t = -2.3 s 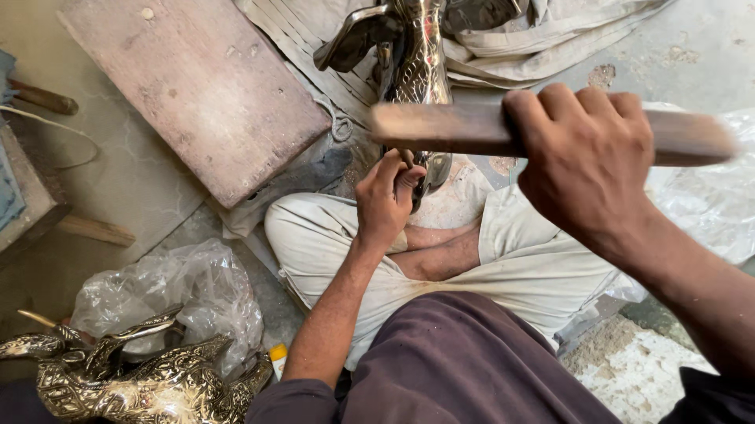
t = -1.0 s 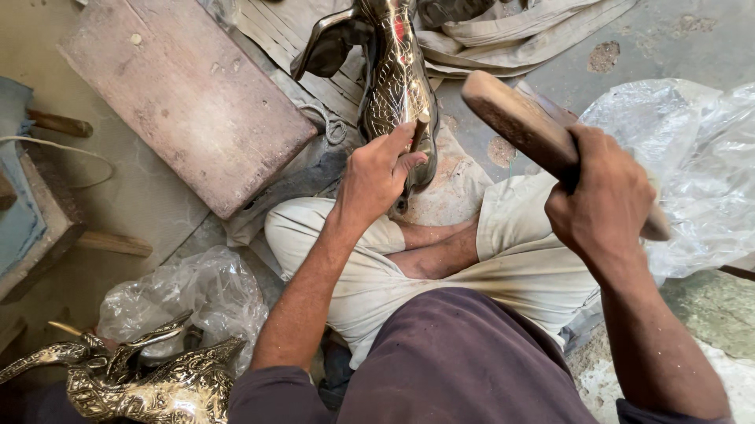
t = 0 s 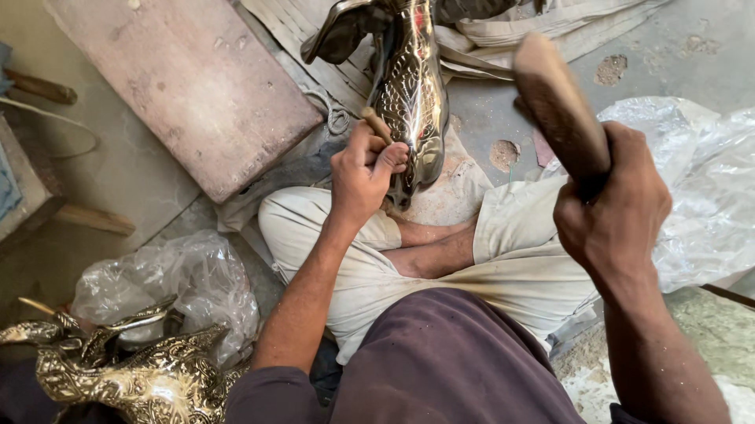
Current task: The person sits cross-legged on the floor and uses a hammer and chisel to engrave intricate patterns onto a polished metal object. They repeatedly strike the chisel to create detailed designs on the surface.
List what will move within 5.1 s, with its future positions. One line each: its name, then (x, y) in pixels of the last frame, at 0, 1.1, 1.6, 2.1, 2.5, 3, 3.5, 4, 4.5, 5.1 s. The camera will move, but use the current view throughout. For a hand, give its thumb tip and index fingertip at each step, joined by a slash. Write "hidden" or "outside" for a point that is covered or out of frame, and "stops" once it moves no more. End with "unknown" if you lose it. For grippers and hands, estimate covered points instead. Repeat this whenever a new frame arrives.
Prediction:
wooden mallet bar: (580, 144) (524, 109) (578, 128) (550, 152) (552, 131) (551, 147) (614, 194) (603, 106) (579, 195) (544, 225)
small metal chisel: (381, 130) (393, 145) (421, 138) (425, 140) (382, 135) (350, 135) (435, 95) (461, 116) (494, 136) (496, 162)
left hand: (405, 146)/(393, 140) (405, 162)/(391, 138) (421, 158)/(417, 127) (418, 158)/(422, 135) (404, 149)/(394, 134) (379, 144)/(366, 134) (449, 124)/(437, 94) (467, 136)/(460, 106) (473, 154)/(486, 134) (470, 172)/(493, 157)
right hand: (585, 177)/(597, 133) (522, 110)/(524, 91) (595, 158)/(593, 115) (556, 157)/(559, 123) (566, 147)/(562, 108) (555, 174)/(558, 124) (598, 222)/(625, 187) (605, 135)/(612, 92) (570, 215)/(579, 178) (531, 244)/(547, 222)

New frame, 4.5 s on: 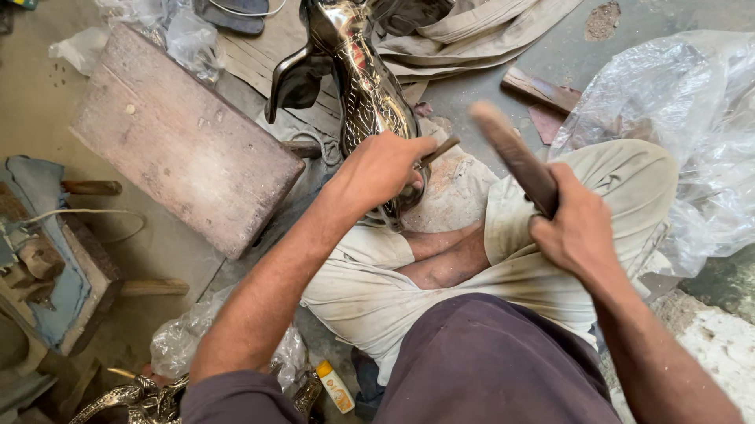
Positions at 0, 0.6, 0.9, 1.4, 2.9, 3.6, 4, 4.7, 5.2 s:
wooden mallet bar: (543, 191) (525, 223) (518, 217) (538, 155) (529, 93) (558, 178) (555, 152) (502, 83) (472, 57)
small metal chisel: (435, 153) (453, 173) (447, 166) (427, 147) (386, 144) (424, 127) (428, 139) (360, 129) (359, 132)
left hand: (419, 176)/(427, 154) (428, 189)/(449, 168) (427, 178)/(438, 161) (414, 174)/(414, 150) (398, 163)/(382, 140) (418, 157)/(421, 120) (417, 166)/(420, 138) (383, 151)/(365, 130) (379, 156)/(359, 138)
right hand: (537, 214)/(539, 173) (513, 247)/(529, 218) (513, 237)/(524, 202) (541, 181)/(544, 135) (526, 110)/(506, 72) (544, 212)/(558, 176) (540, 194)/(552, 149) (499, 93)/(491, 62) (451, 86)/(469, 47)

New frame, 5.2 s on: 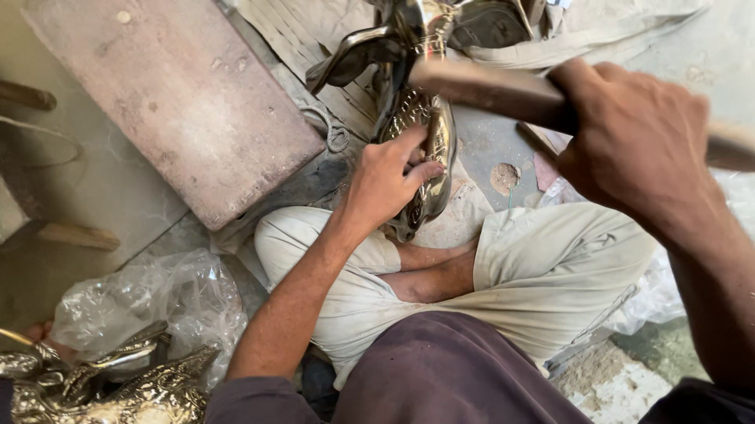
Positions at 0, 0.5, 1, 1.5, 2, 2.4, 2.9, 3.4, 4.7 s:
wooden mallet bar: (578, 111) (602, 138) (560, 142) (530, 72) (486, 81) (505, 60) (421, 49) (392, 67) (584, 103)
small metal chisel: (431, 137) (411, 135) (428, 159) (403, 158) (391, 169) (369, 170) (366, 179) (371, 177) (452, 150)
left hand: (442, 167)/(427, 142) (429, 165)/(417, 145) (434, 184)/(428, 153) (414, 178)/(403, 159) (404, 179)/(395, 165) (392, 174)/(388, 181) (388, 179)/(383, 189) (394, 180)/(388, 186) (450, 173)/(453, 142)
right hand: (546, 128)/(577, 100) (608, 168)/(606, 119) (565, 154)/(555, 112) (548, 107)/(530, 63) (477, 79)/(446, 61) (479, 75)/(463, 64) (384, 86)/(378, 75) (375, 65)/(364, 44) (579, 140)/(582, 97)

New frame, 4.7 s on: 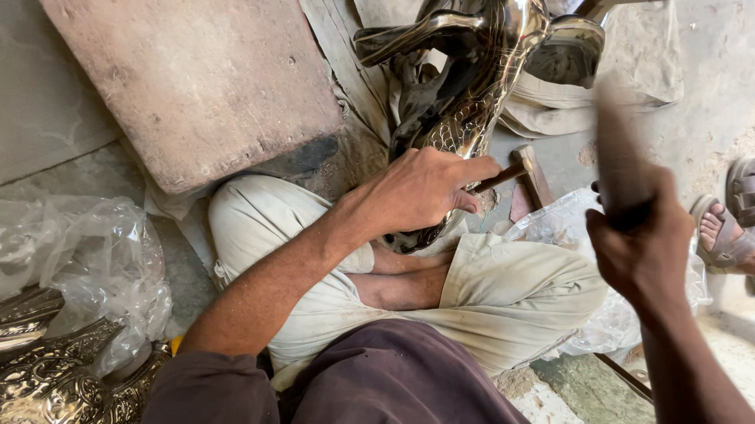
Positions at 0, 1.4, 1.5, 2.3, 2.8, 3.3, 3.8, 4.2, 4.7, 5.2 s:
wooden mallet bar: (623, 183) (555, 98) (562, 106) (579, 99) (586, 110) (658, 208) (468, 341) (430, 314) stops
small metal chisel: (493, 181) (415, 164) (413, 165) (430, 167) (436, 172) (483, 176) (369, 239) (379, 234) (385, 308) (332, 322)
partly engraved brass elephant: (466, 106) (466, 106) (466, 106) (466, 106) (466, 106) (466, 106) (466, 106) (466, 106) (460, 161) (419, 217)
left hand: (482, 204)/(498, 174) (436, 187)/(419, 179) (434, 185)/(415, 185) (449, 191)/(433, 181) (457, 189)/(436, 184) (478, 200)/(475, 173) (385, 257)/(376, 238) (400, 253)/(390, 246) (409, 319)/(395, 316) (357, 341)/(352, 331)
right hand: (603, 214)/(624, 176) (565, 109)/(547, 85) (575, 98)/(542, 77) (601, 104)/(577, 68) (603, 120)/(589, 98) (666, 233)/(662, 197) (463, 337)/(476, 315) (587, 69)/(616, 57) (574, 37)/(565, 45) (544, 109)/(562, 102)

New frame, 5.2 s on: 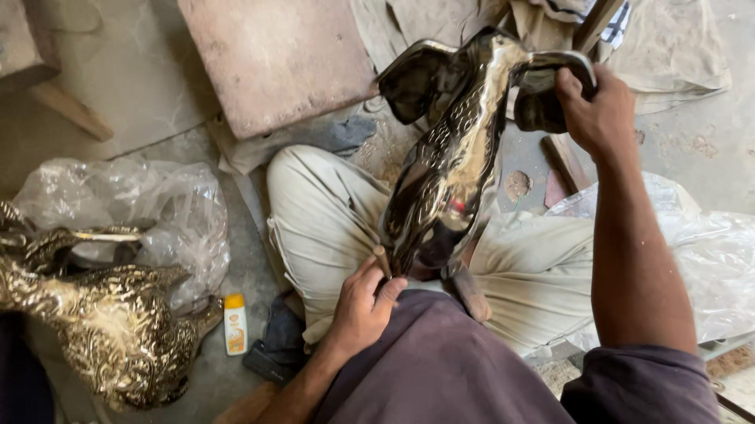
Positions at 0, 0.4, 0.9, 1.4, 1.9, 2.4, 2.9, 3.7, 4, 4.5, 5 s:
wooden mallet bar: (465, 285) (465, 285) (638, 307) (709, 269) (669, 181) (609, 182) (620, 225) (593, 197) (577, 149) (508, 165) (654, 184)
small metal chisel: (383, 264) (390, 264) (378, 262) (377, 195) (476, 172) (447, 190) (489, 197) (413, 178) (427, 189) (395, 204) (444, 201)
partly engraved brass elephant: (458, 153) (454, 169) stops
left hand: (407, 278)/(402, 276) (406, 286)/(398, 271) (390, 284)/(384, 269) (402, 223)/(388, 192) (466, 204)/(470, 164) (450, 216)/(447, 180) (457, 217)/(468, 200) (432, 209)/(419, 182) (436, 214)/(427, 179) (421, 219)/(402, 208) (450, 227)/(441, 194)
right hand: (564, 74)/(581, 71) (457, 298)/(478, 271) (679, 325)/(650, 290) (670, 250)/(720, 201) (612, 228)/(647, 179) (641, 194)/(644, 149) (605, 252)/(617, 219) (597, 189)/(587, 163) (622, 158)/(622, 96) (583, 174)/(550, 100) (654, 213)/(682, 162)

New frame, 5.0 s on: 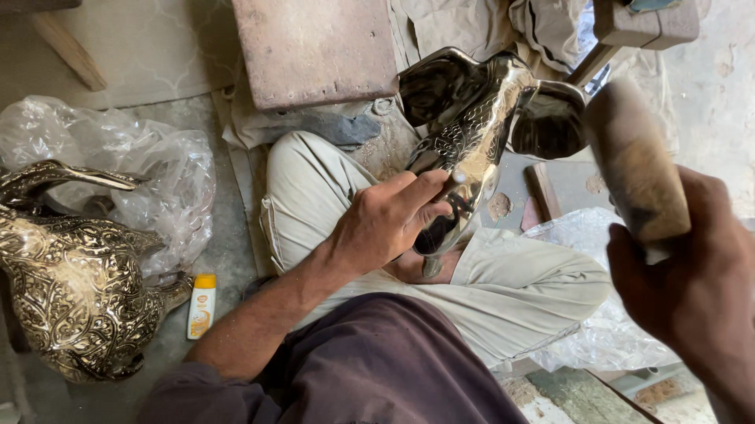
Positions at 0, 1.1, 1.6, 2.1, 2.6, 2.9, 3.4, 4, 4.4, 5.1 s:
wooden mallet bar: (646, 183) (615, 199) (615, 192) (661, 142) (599, 131) (567, 125) (554, 125) (569, 205) (620, 203) (607, 155)
small metal chisel: (448, 187) (464, 193) (478, 196) (439, 175) (440, 178) (428, 171) (407, 190) (418, 220) (381, 174) (457, 186)
left hand: (449, 214)/(448, 179) (448, 206)/(470, 184) (442, 197)/(473, 189) (434, 202)/(439, 176) (442, 204)/(443, 180) (433, 205)/(424, 176) (421, 219)/(408, 191) (426, 236)/(417, 208) (405, 194)/(394, 179) (454, 204)/(459, 177)
right hand: (631, 220)/(661, 175) (614, 229)/(621, 205) (625, 216)/(632, 185) (638, 200)/(643, 170) (606, 160)/(590, 128) (596, 148)/(572, 109) (571, 148)/(556, 97) (579, 199)/(566, 159) (628, 210)/(635, 188) (625, 167)/(630, 121)

